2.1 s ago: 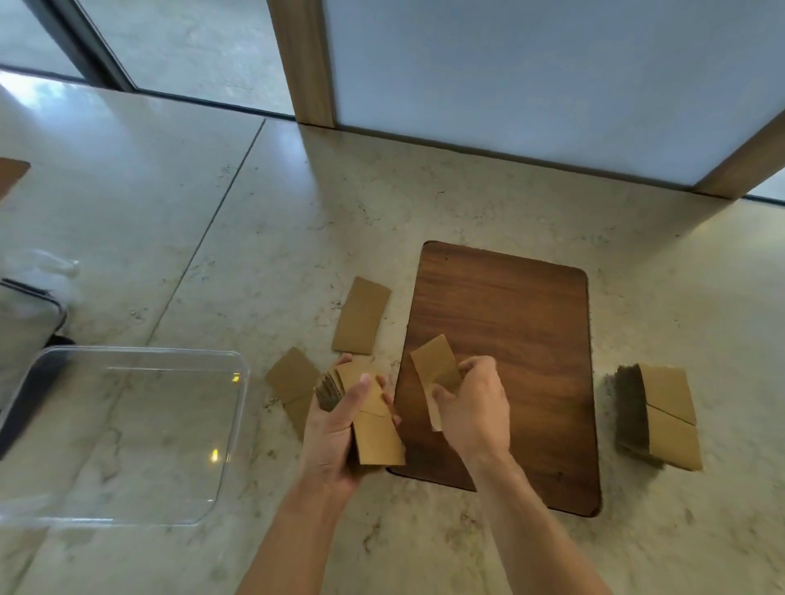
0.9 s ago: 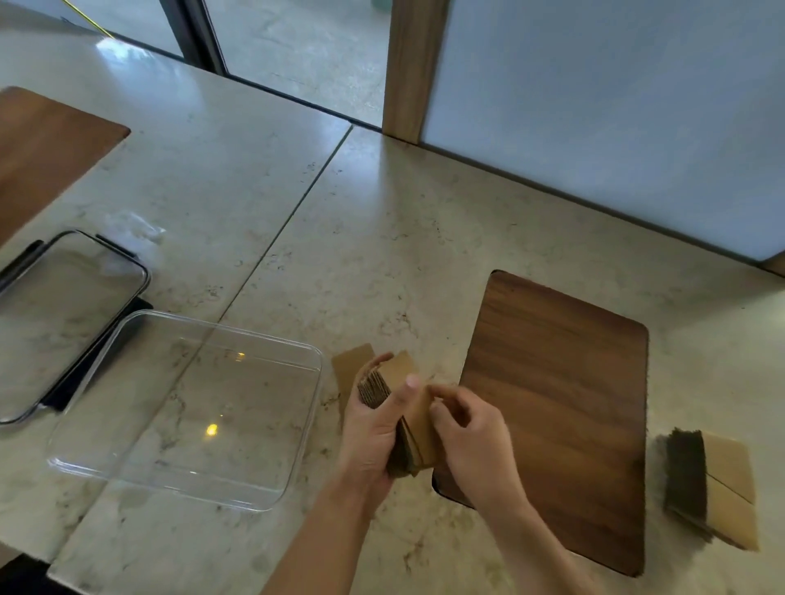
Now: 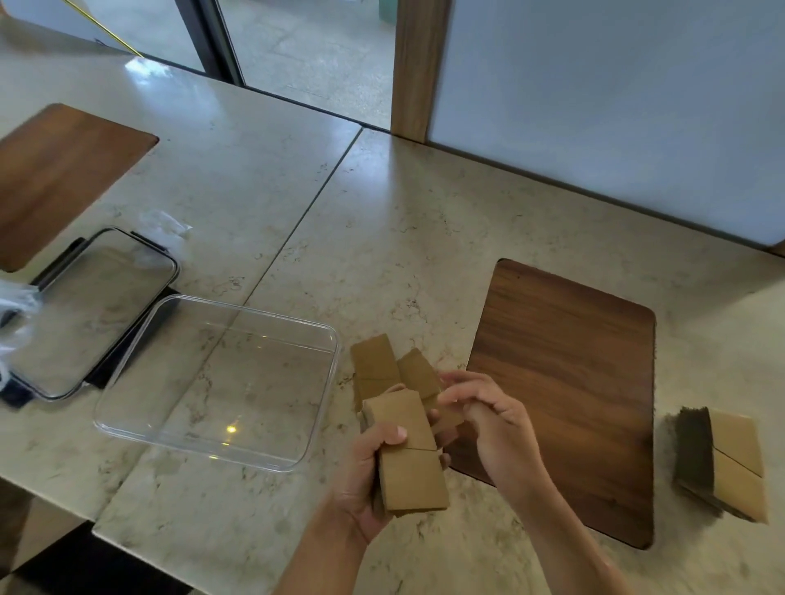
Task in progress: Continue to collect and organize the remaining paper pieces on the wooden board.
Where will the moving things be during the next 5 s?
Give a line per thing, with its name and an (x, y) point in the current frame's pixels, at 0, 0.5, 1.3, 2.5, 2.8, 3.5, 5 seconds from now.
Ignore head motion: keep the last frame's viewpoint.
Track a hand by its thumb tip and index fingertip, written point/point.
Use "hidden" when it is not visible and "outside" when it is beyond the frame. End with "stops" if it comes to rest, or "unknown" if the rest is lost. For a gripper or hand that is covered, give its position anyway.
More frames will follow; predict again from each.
stack of brown cardboard pieces: (406, 451) (365, 472) (367, 467) (406, 451) (433, 441) (425, 449) (439, 439)
brown cardboard piece: (421, 379) (421, 379) (421, 379) (483, 402) (494, 426) hidden hidden
brown cardboard piece: (375, 366) (375, 366) (447, 387) hidden hidden hidden hidden
brown cardboard piece: hidden (443, 391) (443, 391) (443, 391) (443, 391) (443, 391) (509, 481)
left hand: (419, 446)/(423, 396) (374, 429)/(365, 415) (382, 421)/(373, 419) (417, 425)/(424, 418) (447, 398)/(460, 409) (439, 421)/(462, 422) (465, 430)/(472, 428)
right hand: (460, 406)/(440, 408) (412, 373)/(416, 374) (454, 365)/(467, 351) (492, 403)/(490, 386) (508, 425)/(499, 394) (469, 427)/(463, 402) (498, 450)/(479, 398)

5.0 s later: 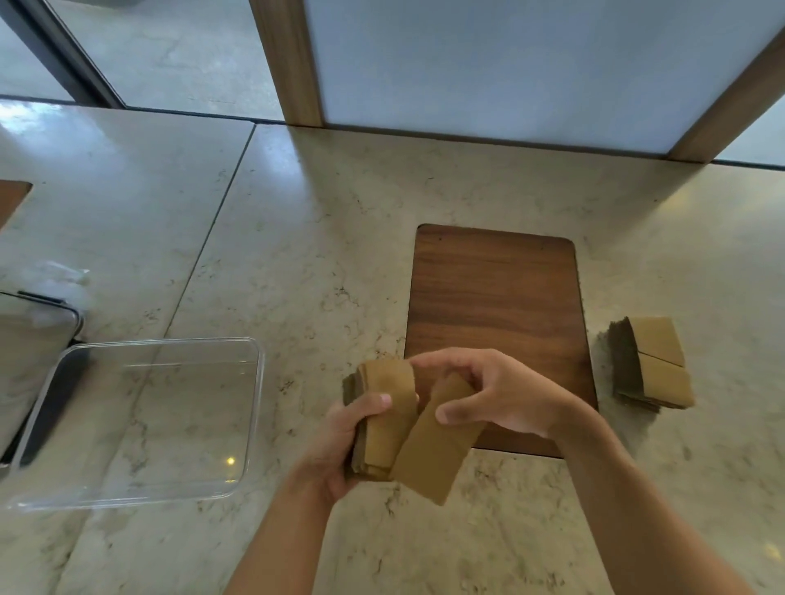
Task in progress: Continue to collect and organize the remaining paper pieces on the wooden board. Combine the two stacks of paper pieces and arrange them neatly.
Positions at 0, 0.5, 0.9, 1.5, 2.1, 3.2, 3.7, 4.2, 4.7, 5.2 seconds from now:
stack of brown cardboard pieces: (380, 417) (386, 419) (369, 400) (383, 406) (452, 361) (493, 359) (505, 361) (546, 362) (719, 349) (668, 344)
brown cardboard piece: (438, 439) (408, 412) (421, 374) (408, 373) hidden hidden hidden hidden hidden hidden
left hand: (399, 401)/(414, 397) (404, 403)/(415, 396) (372, 376)/(388, 363) (396, 375)/(405, 368) (453, 383)/(421, 317) (465, 341)/(475, 325) (469, 332)/(483, 337) (525, 311)/(538, 341) (621, 250)/(619, 285) (621, 285)/(665, 330)
right hand: (433, 412)/(409, 367) (390, 391)/(405, 338) (436, 357)/(446, 351) (408, 366)/(420, 367) (452, 386)/(445, 322) (534, 338)/(516, 338) (525, 348)/(517, 339) (539, 391)/(543, 333) (726, 340)/(704, 330) (679, 326)/(669, 332)

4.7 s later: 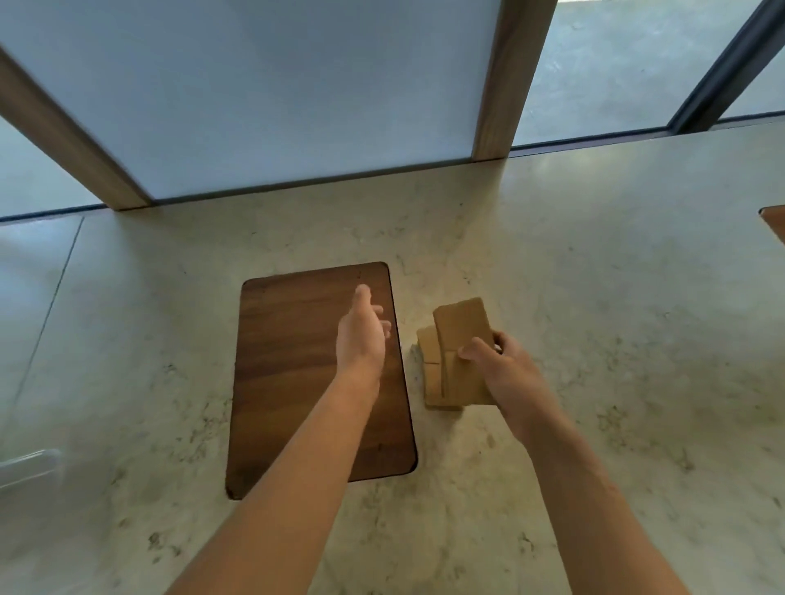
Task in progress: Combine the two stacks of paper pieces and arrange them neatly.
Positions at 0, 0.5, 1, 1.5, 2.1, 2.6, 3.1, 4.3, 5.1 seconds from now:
stack of brown cardboard pieces: (466, 350) (444, 349) (442, 351) (447, 352) (458, 353) (439, 357) (330, 380) (322, 406) (320, 412)
thick stack of brown cardboard pieces: (433, 368) (433, 368) (443, 371) (446, 376) (454, 383) (443, 378) (342, 347) (325, 370) (320, 370)
left hand: (361, 285)/(388, 308) (384, 311)/(442, 337) (403, 300)/(445, 326) (420, 304)/(458, 336) (436, 299)/(465, 332) (424, 330)/(449, 348) (283, 384)/(277, 347) (318, 387)/(294, 340) unknown
right hand: (456, 344)/(464, 332) (438, 335)/(454, 335) (445, 328)/(433, 353) (441, 333)/(431, 351) (440, 325)/(441, 343) (420, 353)/(421, 357) (335, 420)/(348, 313) (323, 432)/(346, 333) (347, 373)/(336, 356)

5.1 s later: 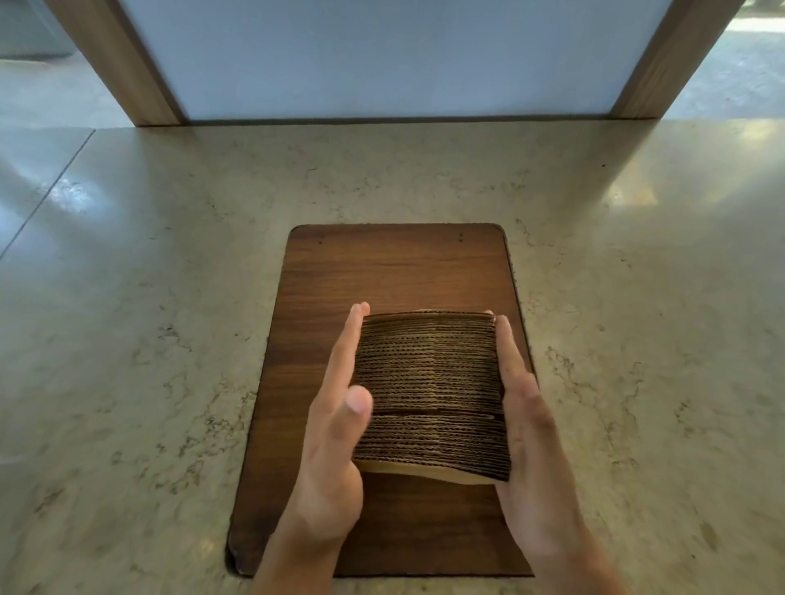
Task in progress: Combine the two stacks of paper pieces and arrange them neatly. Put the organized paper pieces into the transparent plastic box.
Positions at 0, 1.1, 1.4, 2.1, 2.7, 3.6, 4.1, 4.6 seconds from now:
stack of brown cardboard pieces: (432, 444) (427, 433) (428, 432) (426, 433) (425, 430) (400, 430) (396, 422) (404, 366)
thick stack of brown cardboard pieces: (430, 363) (421, 355) (420, 357) (420, 361) (417, 362) (391, 374) (385, 365) (406, 312)
right hand: (493, 374)/(468, 341) (527, 362)/(484, 308) (521, 360)/(491, 307) (505, 374)/(460, 300) (447, 485)/(451, 310) (403, 467)/(382, 314) (398, 459)/(376, 302) (380, 403)/(396, 263)

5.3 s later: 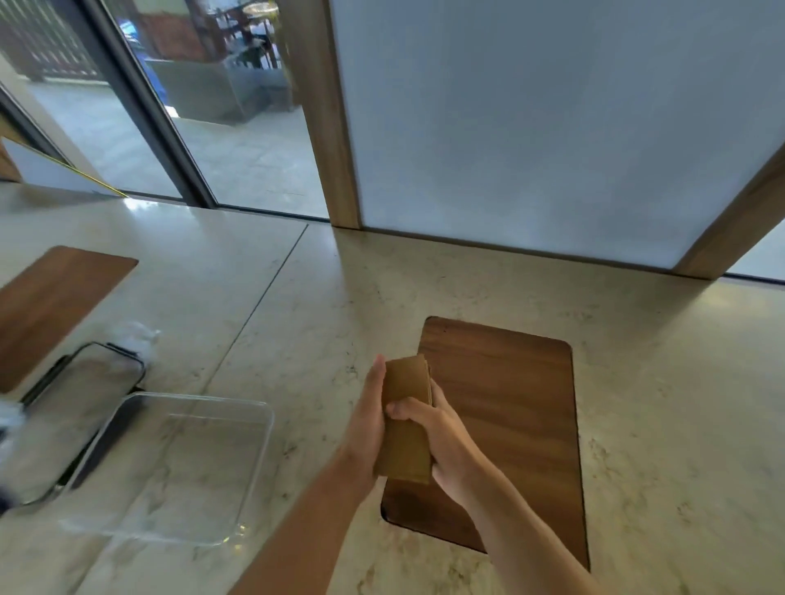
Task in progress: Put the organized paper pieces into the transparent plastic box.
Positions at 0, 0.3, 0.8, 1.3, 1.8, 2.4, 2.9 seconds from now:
stack of brown cardboard pieces: (406, 417) (288, 423) (145, 452) (133, 451) (126, 453) (124, 451) (129, 439)
thick stack of brown cardboard pieces: (408, 423) (290, 431) (147, 459) (136, 457) (129, 459) (125, 458) (130, 446)
left hand: (390, 359)/(418, 382) (294, 362)/(313, 393) (120, 389)/(163, 424) (33, 410)/(97, 413) (67, 398)/(138, 410) (79, 391)/(152, 411) (94, 377)/(170, 406)
right hand: (385, 409)/(397, 375) (265, 414)/(280, 396) (126, 450)/(140, 459) (108, 448)/(149, 451) (109, 449)/(135, 447) (88, 427)/(141, 431) (105, 416)/(134, 422)

